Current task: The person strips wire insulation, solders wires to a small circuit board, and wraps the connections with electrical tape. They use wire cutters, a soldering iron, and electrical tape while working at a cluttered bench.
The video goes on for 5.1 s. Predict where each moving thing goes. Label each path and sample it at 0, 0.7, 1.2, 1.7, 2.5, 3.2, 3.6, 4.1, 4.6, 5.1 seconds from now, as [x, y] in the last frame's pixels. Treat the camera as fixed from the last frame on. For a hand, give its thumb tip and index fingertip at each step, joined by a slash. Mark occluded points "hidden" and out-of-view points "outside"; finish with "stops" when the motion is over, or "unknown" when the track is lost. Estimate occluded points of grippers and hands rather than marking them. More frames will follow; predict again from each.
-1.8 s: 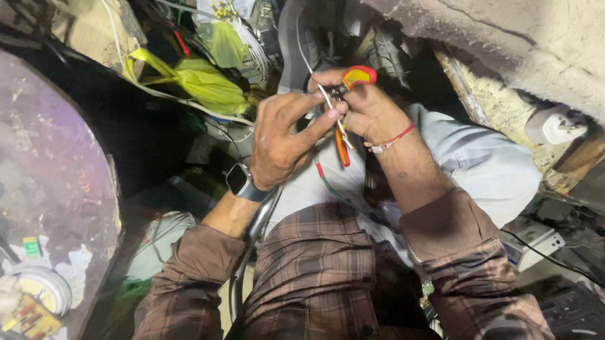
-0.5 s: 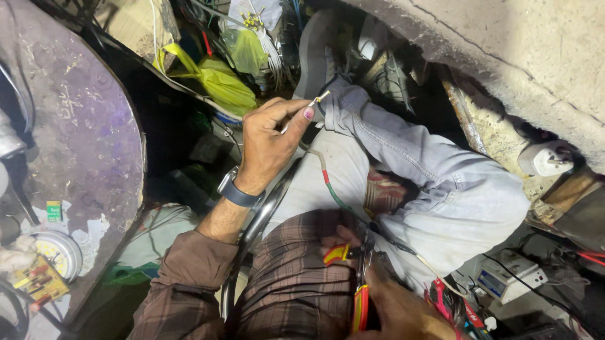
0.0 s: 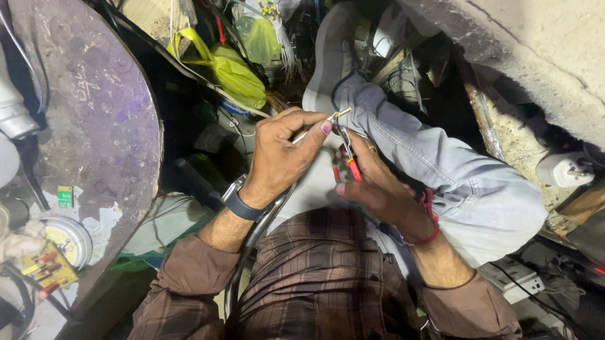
red and yellow wire cutters: [350, 159] [342, 150] [342, 168] [350, 170] [355, 175] [378, 153] [387, 162] [374, 178] [368, 177] [363, 179]
thin white two-core cable: [329, 119] [301, 117] [325, 129] [332, 133] [343, 137] [319, 131] [339, 133] [337, 127] [318, 152] [317, 155]
left hand: [327, 124]/[327, 115] [300, 123]/[308, 103] [319, 136]/[317, 108] [323, 142]/[323, 108] [340, 145]/[339, 145] [349, 150]/[324, 137] [334, 140]/[339, 136] [334, 134]/[339, 127] [343, 146]/[344, 139] [343, 150]/[345, 142]
right hand: [339, 192]/[342, 126] [335, 182]/[318, 135] [336, 200]/[329, 143] [344, 207]/[334, 148] [350, 203]/[346, 168] [364, 186]/[361, 139] [362, 202]/[372, 132] [356, 214]/[358, 141] [353, 205]/[360, 151] [351, 207]/[355, 169]

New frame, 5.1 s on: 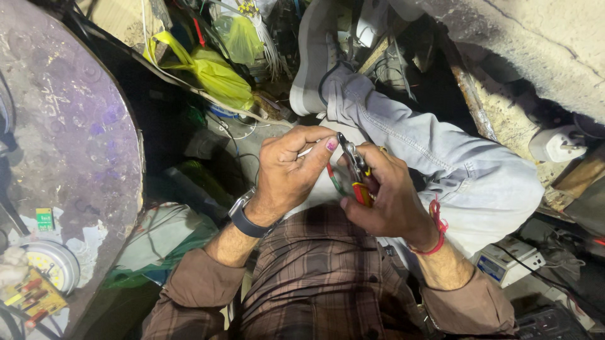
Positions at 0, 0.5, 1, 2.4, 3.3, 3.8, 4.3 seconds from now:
red and yellow wire cutters: [355, 172] [366, 174] [385, 175] [375, 190] outside outside outside
thin white two-core cable: [306, 151] [313, 157] [327, 128] [365, 150] [331, 129] [287, 138] hidden
left hand: [333, 144]/[334, 135] [335, 143]/[336, 137] [323, 136]/[328, 134] [359, 154]/[363, 152] [323, 132]/[330, 132] [282, 146]/[286, 129] outside
right hand: [346, 201]/[346, 162] [356, 207]/[359, 173] [363, 208]/[373, 171] [357, 215]/[367, 187] [513, 167]/outside outside outside

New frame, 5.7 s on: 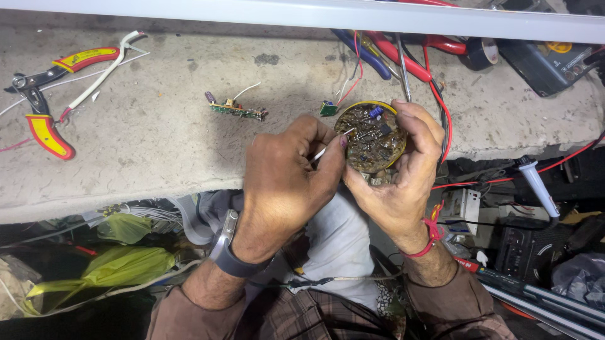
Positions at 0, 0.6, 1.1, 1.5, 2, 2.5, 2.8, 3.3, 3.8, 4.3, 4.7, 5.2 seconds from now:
thin white two-core cable: [321, 152] [324, 146] [321, 139] [342, 117] [339, 123] [249, 124] [195, 219] [176, 193] [195, 181] [193, 180] [200, 166] [205, 164]
round yellow flux tin: [371, 137] [371, 137] [371, 138] [371, 138] [394, 132] [496, 104] stops
grey-blue soldering iron: [533, 178] [533, 178] [533, 178] [533, 178] [533, 178] [533, 178] [533, 178] [533, 178] [535, 180] [586, 209] outside outside
left hand: [341, 139]/[328, 142] [342, 131]/[331, 132] [339, 127]/[326, 130] [344, 124]/[330, 126] [331, 130]/[326, 137] [231, 137]/[224, 137] [269, 124]/[272, 111] [221, 75]/[213, 68] [314, 117]/[312, 110] [297, 121]/[306, 109] [283, 131]/[280, 129] [281, 142]/[281, 137]
right hand: [346, 154]/[406, 115] [351, 159]/[404, 118] [349, 159]/[403, 119] [351, 158]/[400, 120] [362, 158]/[433, 123] [470, 134]/[545, 111] [442, 173]/[475, 168] [439, 191]/[458, 185] [585, 205]/[538, 196] outside/[597, 298] outside outside

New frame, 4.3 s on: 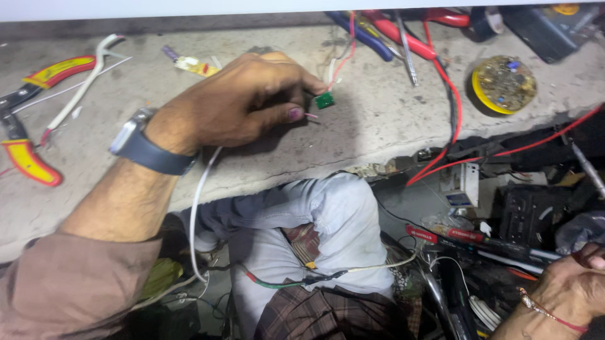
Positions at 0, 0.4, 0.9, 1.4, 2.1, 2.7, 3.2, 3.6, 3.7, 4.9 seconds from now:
thin white two-core cable: [199, 191] [204, 174] [209, 172] [213, 170] [210, 171] [211, 170] [209, 173] [211, 171] [209, 172] [212, 188]
grey-blue soldering iron: [591, 172] outside outside outside outside outside outside outside outside [563, 68]
left hand: [301, 115]/[309, 101] [285, 127]/[282, 125] [284, 139]/[284, 133] [286, 141]/[287, 133] [285, 141]/[283, 135] [285, 143]/[285, 135] [286, 142]/[282, 133] [286, 140]/[284, 133] [284, 139]/[283, 133] [310, 106]/[292, 103]
right hand: outside outside outside outside outside outside outside outside outside outside/[570, 107]

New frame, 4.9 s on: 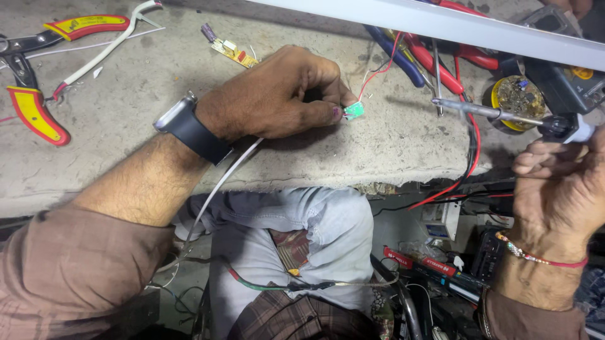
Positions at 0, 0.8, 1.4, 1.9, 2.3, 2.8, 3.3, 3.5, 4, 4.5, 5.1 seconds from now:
thin white two-core cable: [223, 179] [240, 183] [243, 188] [242, 191] [243, 193] [243, 195] stops
grey-blue soldering iron: [565, 128] [570, 142] [573, 146] [562, 147] [526, 146] [507, 139] [492, 134] stops
left hand: [336, 117]/[319, 111] [336, 106]/[317, 109] [336, 109]/[304, 111] [337, 107]/[304, 108] [340, 107]/[304, 109] [344, 113]/[300, 106] [345, 115]/[302, 106] [343, 115]/[301, 105] [346, 114]/[303, 105] [343, 117]/[307, 106] [342, 117]/[310, 108]
right hand: outside/[565, 165] [604, 163]/[562, 164] outside/[572, 168] [604, 165]/[558, 183] [578, 162]/[548, 178] [551, 148]/[534, 164] [533, 138]/[523, 156] [534, 136]/[522, 153] [539, 146]/[520, 154] [534, 139]/[516, 152] [533, 138]/[525, 139]

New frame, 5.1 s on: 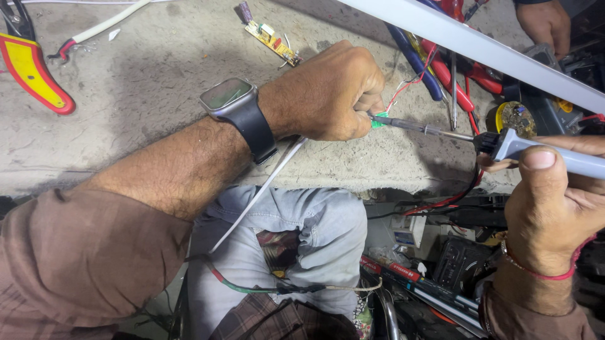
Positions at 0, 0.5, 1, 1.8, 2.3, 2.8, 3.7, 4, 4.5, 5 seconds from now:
thin white two-core cable: [261, 190] [260, 190] [260, 190] [260, 190] [260, 191] [261, 191] [268, 194] [269, 199] [272, 202] [384, 146]
grey-blue soldering iron: [505, 145] [508, 139] [573, 129] [579, 187] [494, 86] [455, 85] [459, 89] [455, 87] [463, 96] [479, 127]
small green circuit board with leads: [379, 120] [379, 121] [380, 120] [382, 122] [382, 123] [383, 124] [395, 130] [396, 130] [396, 133] [397, 143]
left hand: [365, 119]/[338, 106] [358, 120]/[333, 101] [366, 119]/[337, 102] [362, 122]/[331, 113] [361, 123]/[331, 113] [361, 126]/[337, 119] [371, 141]/[360, 124] [374, 130]/[362, 118] [376, 138]/[377, 130] [379, 149]/[385, 137]
right hand: [542, 155]/[529, 156] [542, 142]/[517, 154] outside/[604, 181] [586, 224]/[576, 188] [406, 135]/[484, 109] [389, 130]/[453, 101] [396, 132]/[460, 105] [392, 133]/[459, 105] [398, 136]/[464, 114] [405, 161]/[483, 146]

